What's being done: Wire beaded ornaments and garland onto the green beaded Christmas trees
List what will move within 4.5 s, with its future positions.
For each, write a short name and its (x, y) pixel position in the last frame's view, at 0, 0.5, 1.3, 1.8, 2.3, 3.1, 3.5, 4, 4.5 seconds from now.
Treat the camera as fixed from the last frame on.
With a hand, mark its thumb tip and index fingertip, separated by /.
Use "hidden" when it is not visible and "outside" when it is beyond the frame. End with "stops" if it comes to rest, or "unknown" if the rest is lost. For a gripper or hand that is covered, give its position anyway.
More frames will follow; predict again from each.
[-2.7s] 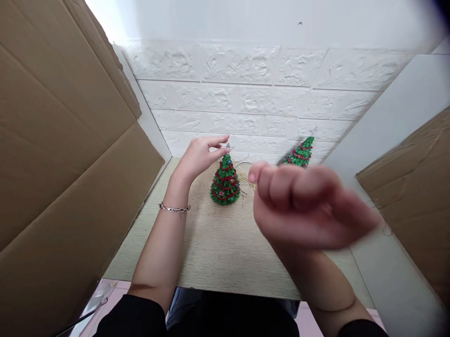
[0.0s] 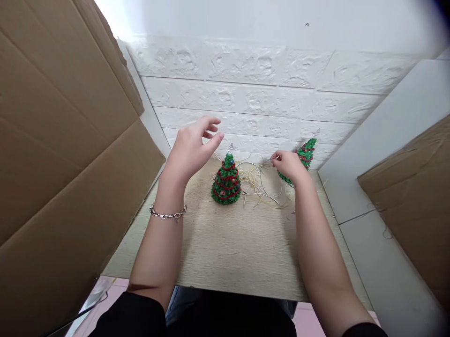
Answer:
thin green and white wire strands: (262, 178) (273, 143) (337, 96) (319, 109) (304, 121) (290, 207) (273, 220) (283, 131) (288, 156)
left hand: (221, 135)/(222, 126) (235, 131)/(241, 125) (276, 199)/(275, 176) (287, 180)/(289, 152) (290, 183)/(287, 182) (268, 140)/(265, 134) (278, 147)/(271, 134) (267, 153)/(265, 122) (246, 194)/(246, 204)
right hand: (274, 161)/(269, 162) (300, 132)/(295, 132) (394, 100)/(380, 122) unknown

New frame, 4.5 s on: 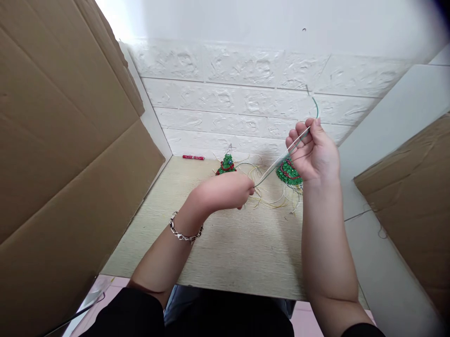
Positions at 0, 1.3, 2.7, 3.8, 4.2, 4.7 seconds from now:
thin green and white wire strands: (285, 156) (252, 162) (248, 143) (243, 146) stops
left hand: (244, 194)/(244, 204) (244, 166)/(237, 173) (244, 146)/(239, 158) (239, 146)/(243, 149) (238, 148)/(238, 154) (240, 146)/(233, 152)
right hand: (314, 109)/(288, 124) (255, 161)/(261, 169) (255, 145)/(251, 152) (246, 147)/(238, 149) (245, 149)/(240, 151) (241, 147)/(240, 153)

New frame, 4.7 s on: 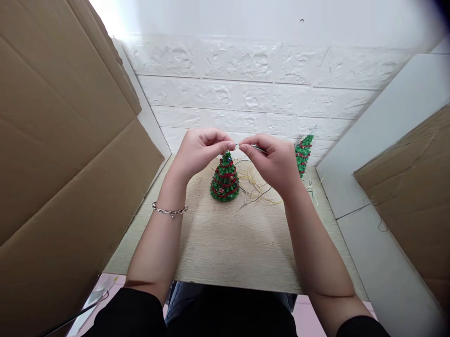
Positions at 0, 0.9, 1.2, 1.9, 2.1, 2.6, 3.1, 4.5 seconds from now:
green beaded Christmas tree with red garland, ornaments and clear star: (225, 178) (225, 178) (225, 179) (230, 159) (232, 161) (227, 187) (228, 194) (240, 176)
thin green and white wire strands: (243, 145) (242, 159) (242, 159) (246, 138) (246, 137) (242, 153) (237, 159) (248, 144)
left hand: (238, 142)/(231, 149) (237, 177)/(228, 167) (236, 180)/(231, 174) (236, 159)/(234, 145) (235, 161)/(237, 145) (224, 198)/(249, 176) (220, 199)/(248, 177) (245, 164)/(243, 150)
right hand: (239, 143)/(238, 149) (248, 155)/(246, 160) (248, 155)/(247, 159) (252, 139)/(249, 144) (253, 137)/(249, 144) (252, 150)/(245, 159) (242, 157)/(238, 164) (261, 146)/(238, 129)

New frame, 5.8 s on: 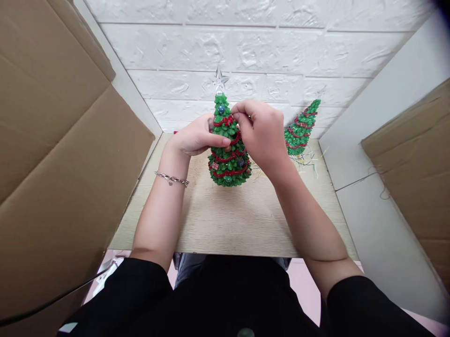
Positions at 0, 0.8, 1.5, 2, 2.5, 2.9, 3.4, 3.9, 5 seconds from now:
green beaded Christmas tree with red garland, ornaments and clear star: (228, 147) (225, 144) (226, 149) (223, 159) (221, 160) (219, 164) (219, 165) (218, 164) (217, 161)
thin green and white wire strands: hidden (239, 111) (236, 112) (241, 127) (244, 125) (242, 135) (241, 129) (237, 130) (236, 123)
left hand: (233, 146)/(230, 133) (228, 140)/(234, 123) (230, 148)/(240, 124) (230, 156)/(237, 141) (226, 158)/(234, 146) (222, 163)/(235, 151) (222, 165)/(239, 150) (214, 162)/(242, 143) (213, 157)/(236, 138)
right hand: (237, 114)/(226, 119) (236, 114)/(230, 107) (239, 110)/(234, 118) (237, 126)/(234, 135) (239, 130)/(240, 138) (238, 137)/(241, 145) (236, 131)/(239, 138) (227, 132)/(227, 140) (228, 127)/(222, 116)

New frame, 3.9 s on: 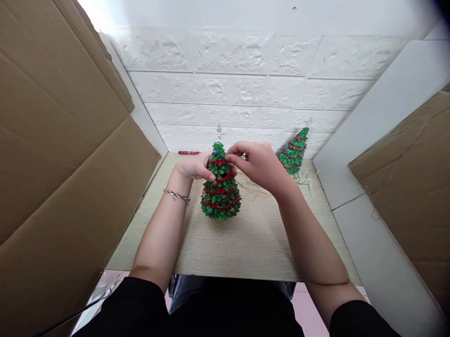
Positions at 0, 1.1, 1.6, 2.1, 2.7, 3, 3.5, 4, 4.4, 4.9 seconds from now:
left hand: (217, 183)/(242, 165) (216, 179)/(237, 161) (215, 181)/(240, 162) (216, 180)/(238, 163) (214, 180)/(242, 160) (212, 180)/(241, 163) (209, 178)/(235, 163) (206, 182)/(236, 166) stops
right hand: (229, 156)/(229, 163) (230, 152)/(225, 144) (232, 152)/(223, 142) (234, 157)/(223, 150) (237, 161)/(238, 155) (236, 162)/(237, 160) (240, 159)/(241, 166) (239, 157)/(240, 163) (233, 158)/(234, 162) (236, 157)/(235, 162)

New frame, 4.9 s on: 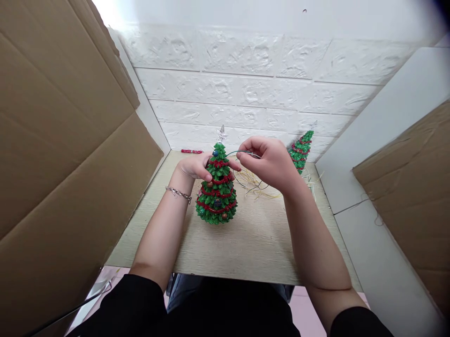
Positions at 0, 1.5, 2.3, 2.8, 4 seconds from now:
green beaded Christmas tree with red garland, ornaments and clear star: (217, 187) (222, 183) (222, 183) (221, 183) (226, 179)
thin green and white wire strands: (241, 152) (242, 151) (242, 151) (242, 181) hidden
left hand: (212, 182)/(241, 169) (219, 177)/(240, 161) (220, 177)/(241, 159) (219, 177)/(238, 162) (228, 173)/(237, 163)
right hand: (241, 158)/(240, 162) (240, 155)/(245, 158) (239, 154)/(240, 158) (232, 155)/(231, 160) (239, 150)/(228, 136)

